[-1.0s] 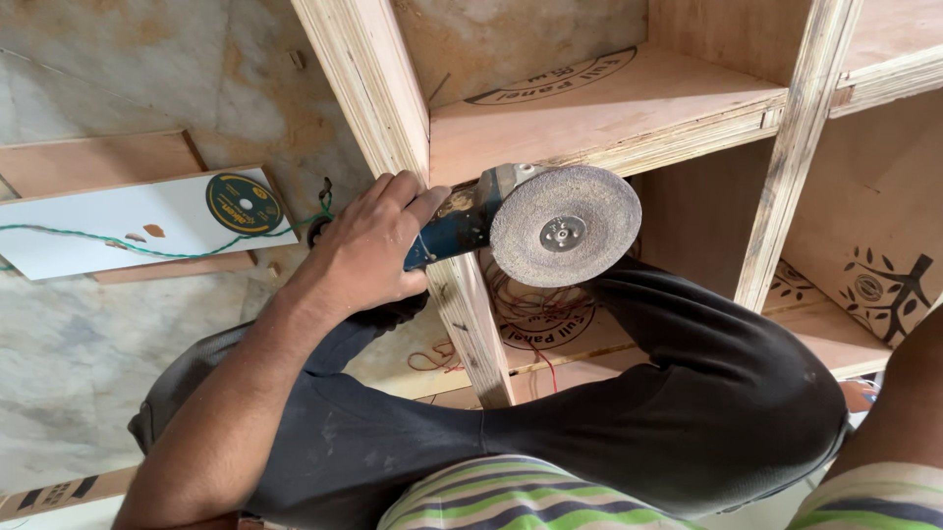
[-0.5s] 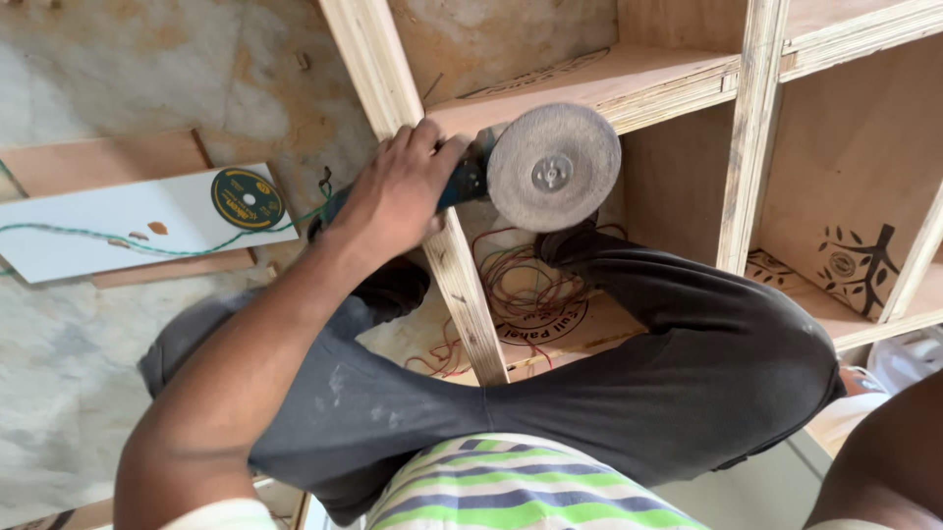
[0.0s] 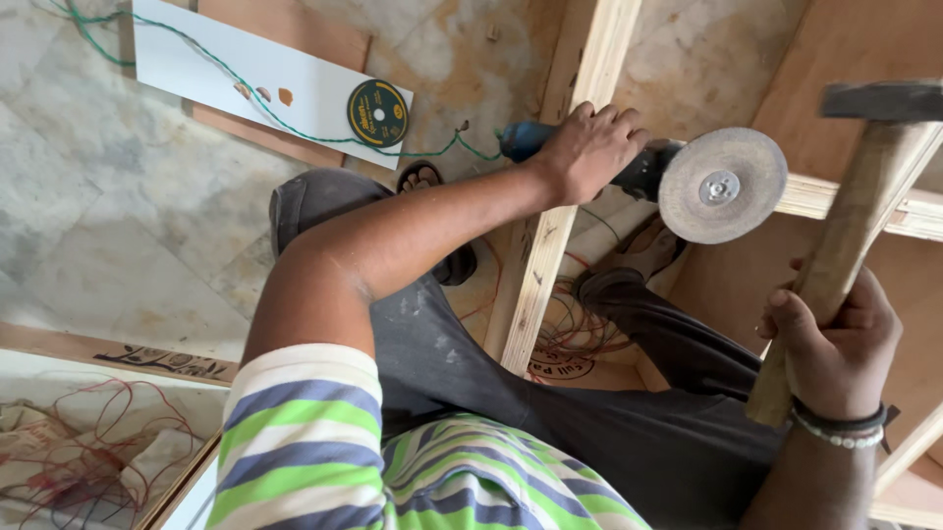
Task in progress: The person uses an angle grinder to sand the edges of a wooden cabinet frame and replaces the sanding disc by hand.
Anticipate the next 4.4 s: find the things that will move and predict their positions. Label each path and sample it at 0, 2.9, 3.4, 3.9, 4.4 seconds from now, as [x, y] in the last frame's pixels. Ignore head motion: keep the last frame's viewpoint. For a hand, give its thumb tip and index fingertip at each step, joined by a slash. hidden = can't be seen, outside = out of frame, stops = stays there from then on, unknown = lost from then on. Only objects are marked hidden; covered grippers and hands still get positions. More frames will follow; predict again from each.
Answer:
blue angle grinder with sanding disc: [642, 166] hidden [757, 166] [718, 171] [665, 178]
hammer with wooden handle: [843, 236] hidden [617, 524] outside [919, 515]
left hand: [589, 164]/[629, 129] [664, 205]/[720, 157] [683, 203]/[736, 161] unknown

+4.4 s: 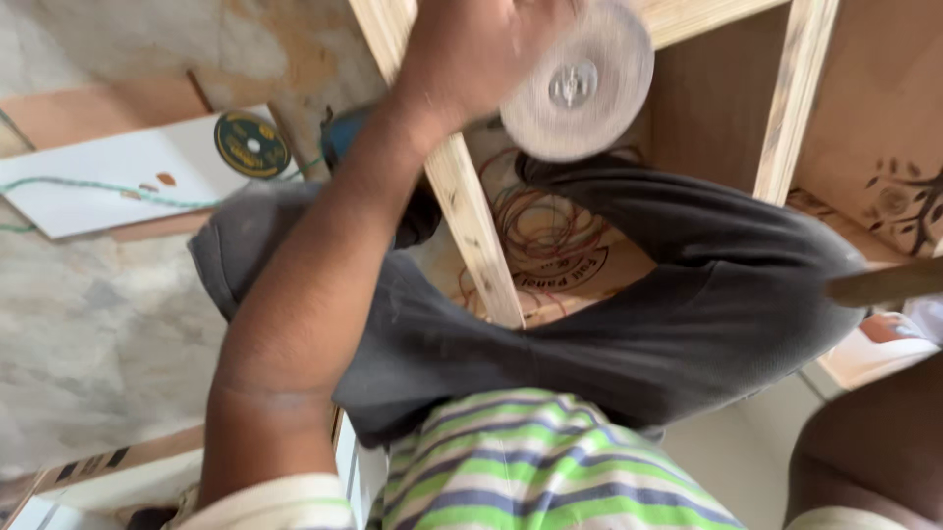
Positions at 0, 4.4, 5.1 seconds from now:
hammer with wooden handle: [906, 280] [600, 98] [579, 109]
right hand: [899, 127]/[922, 118] [575, 33]/[599, 33] [580, 32]/[597, 30]

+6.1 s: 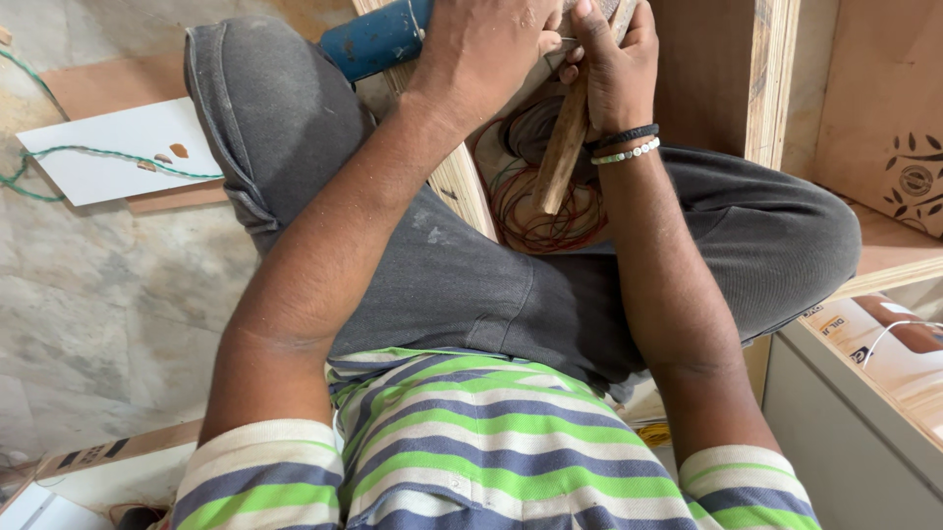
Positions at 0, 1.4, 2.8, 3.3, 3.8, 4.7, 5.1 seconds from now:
blue angle grinder with sanding disc: [430, 24] outside outside [546, 33] [577, 88] [574, 141] [554, 203]
hammer with wooden handle: [586, 81] [831, 42] [911, 22] stops
left hand: [556, 40]/[528, 23] [673, 51]/[699, 19] [496, 57]/outside [584, 115]/outside [516, 89]/[576, 30] [538, 117]/[583, 73] [490, 208]/[538, 149]
right hand: [590, 5]/[597, 9] outside outside outside outside outside/[635, 16] [661, 29]/[604, 118]

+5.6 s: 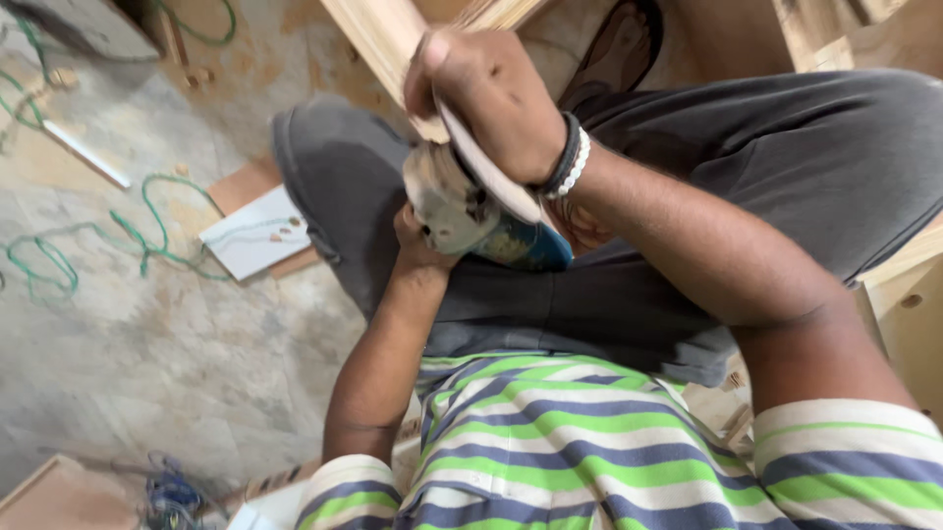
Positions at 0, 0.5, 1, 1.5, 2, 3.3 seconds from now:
blue angle grinder with sanding disc: [483, 206] [462, 135] [479, 62] [477, 64] [455, 62] [441, 70]
left hand: [416, 207]/[455, 174] [342, 140]/[403, 95] [383, 92]/[404, 72] [417, 112]/[403, 95] [381, 95]/[355, 77] [359, 86]/[348, 97]
right hand: [453, 58]/[430, 115] [487, 192]/[483, 111] [500, 85]/[474, 34] [486, 84]/[469, 26] [492, 90]/[468, 13] [413, 52]/[409, 51]

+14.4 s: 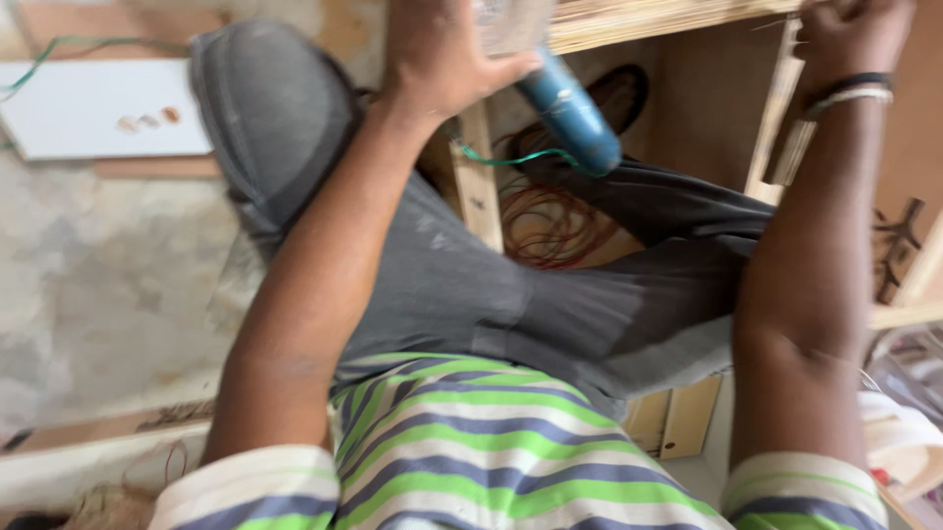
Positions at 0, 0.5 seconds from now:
right hand: [813, 18]/[824, 9] [816, 32]/[862, 16]

